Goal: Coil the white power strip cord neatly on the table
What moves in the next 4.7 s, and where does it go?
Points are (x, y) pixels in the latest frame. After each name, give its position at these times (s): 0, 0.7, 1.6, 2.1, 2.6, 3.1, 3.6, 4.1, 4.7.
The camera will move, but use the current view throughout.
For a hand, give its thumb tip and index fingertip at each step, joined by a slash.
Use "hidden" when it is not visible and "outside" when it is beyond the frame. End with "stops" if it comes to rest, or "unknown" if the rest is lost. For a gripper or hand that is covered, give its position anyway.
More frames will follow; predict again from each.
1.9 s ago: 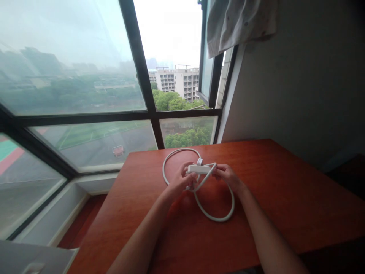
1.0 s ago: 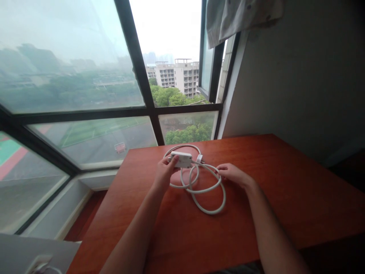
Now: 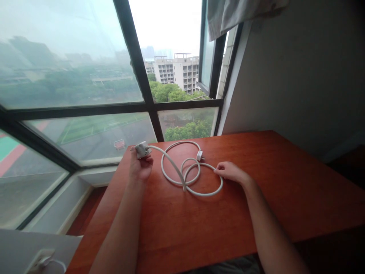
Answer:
white power strip with cord: (142, 151) (140, 133) (191, 171) (192, 171) (196, 170) (204, 168) (227, 167) (243, 157) (263, 154)
left hand: (132, 147)/(141, 148) (136, 136)/(146, 131) (187, 177)/(187, 171) (188, 177)/(186, 169) (194, 176)/(195, 165) (190, 165)/(189, 167) (180, 167)/(183, 169) (174, 162)/(173, 166) (184, 173)/(187, 162)
right hand: (215, 172)/(217, 175) (217, 173)/(216, 173) (203, 171)/(201, 164) (198, 170)/(198, 161) (198, 178)/(192, 164) (204, 175)/(200, 163) (224, 170)/(218, 165) (244, 150)/(236, 150) (275, 151)/(253, 139)

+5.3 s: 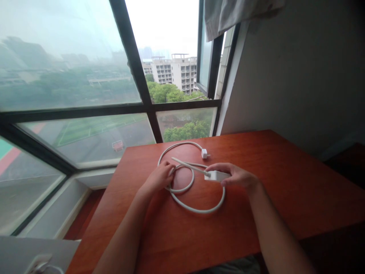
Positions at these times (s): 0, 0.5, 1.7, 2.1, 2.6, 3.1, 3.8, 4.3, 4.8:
white power strip with cord: (217, 177) (219, 184) (228, 166) (219, 178) (212, 186) (207, 189) (212, 192) (202, 182) (196, 177)
left hand: (173, 174)/(177, 172) (168, 169)/(169, 166) (143, 155)/(145, 151) (149, 160)/(150, 154) (162, 170)/(159, 173) (163, 174)/(157, 183) (169, 166)/(166, 164) (166, 163)/(163, 158) (160, 160)/(158, 156)
right hand: (223, 185)/(208, 171) (221, 191)/(212, 183) (227, 166)/(221, 161) (219, 185)/(210, 172) (213, 196)/(204, 182) (206, 202)/(196, 186) (216, 172)/(216, 174) (208, 164)/(208, 166) (206, 159)/(205, 159)

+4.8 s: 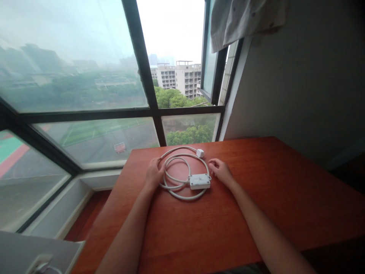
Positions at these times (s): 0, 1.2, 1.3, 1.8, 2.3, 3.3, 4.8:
white power strip with cord: (200, 181) (202, 183) (201, 182) (201, 182) (201, 182) (201, 182) (192, 166)
left hand: (164, 163)/(162, 159) (161, 164)/(161, 160) (161, 164)/(161, 160) (162, 164)/(162, 161) (159, 163)/(157, 159) (161, 166)/(161, 160) (159, 158)/(163, 156)
right hand: (210, 164)/(209, 164) (204, 158)/(206, 150) (207, 159)/(208, 151) (208, 160)/(208, 153) (204, 157)/(206, 146) (207, 159)/(208, 152) (193, 175)/(192, 156)

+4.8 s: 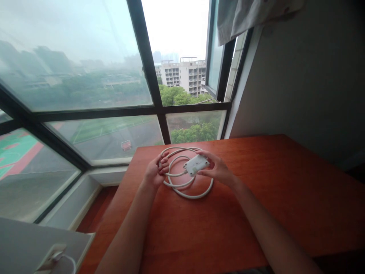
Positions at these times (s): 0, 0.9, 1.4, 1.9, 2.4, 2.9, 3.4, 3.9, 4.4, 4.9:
white power strip with cord: (197, 164) (198, 178) (194, 174) (190, 175) (182, 165) (182, 166) (180, 162) (186, 172) (184, 183) (183, 189)
left hand: (163, 155)/(167, 153) (186, 162)/(186, 165) (189, 163)/(192, 161) (189, 165)/(189, 157) (180, 157)/(180, 159) (179, 157)/(179, 158) (174, 155)/(174, 156) (182, 160)/(189, 160) (188, 168)/(197, 171) (190, 177)/(199, 170)
right hand: (198, 173)/(197, 153) (197, 182)/(192, 162) (194, 172)/(189, 164) (202, 159)/(198, 156) (197, 163)/(195, 166) (202, 156)/(199, 161) (200, 158)/(196, 164) (207, 155)/(202, 162) (204, 160)/(201, 167) (202, 160)/(201, 167)

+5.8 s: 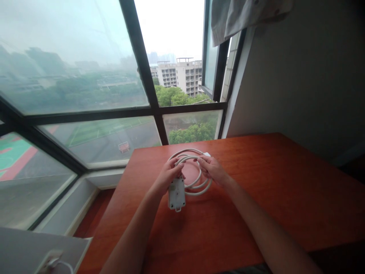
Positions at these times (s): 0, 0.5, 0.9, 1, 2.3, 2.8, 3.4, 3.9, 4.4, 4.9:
white power strip with cord: (176, 193) (175, 197) (166, 204) (165, 204) (161, 203) (166, 204) (166, 205) (167, 204) (165, 205) (168, 202)
left hand: (186, 164)/(185, 164) (187, 164)/(182, 170) (181, 170)/(174, 176) (179, 169)/(173, 175) (174, 168)/(169, 175) (178, 168)/(174, 175) (179, 168)/(174, 175) (182, 172)/(176, 178) (182, 172)/(176, 178) (183, 168)/(178, 174)
right hand: (198, 159)/(194, 162) (202, 154)/(195, 162) (194, 167)/(197, 171) (196, 162)/(197, 165) (206, 153)/(205, 155) (202, 158)/(201, 159) (204, 159)/(202, 158) (194, 184)/(191, 180) unknown

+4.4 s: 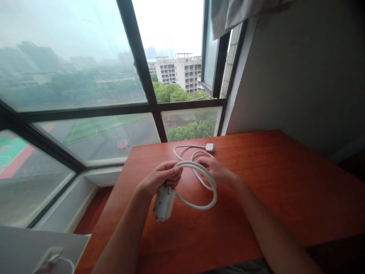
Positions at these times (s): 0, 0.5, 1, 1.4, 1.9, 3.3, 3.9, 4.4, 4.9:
white power strip with cord: (164, 202) (167, 200) (174, 197) (167, 196) (166, 195) (178, 181) (178, 185) (178, 183) (169, 195)
left hand: (181, 170)/(174, 176) (182, 165)/(177, 172) (186, 165)/(183, 170) (180, 163)/(177, 169) (178, 163)/(175, 169) (170, 151)/(170, 159) (172, 152)/(172, 157) (168, 152)/(168, 156) (173, 155)/(173, 159)

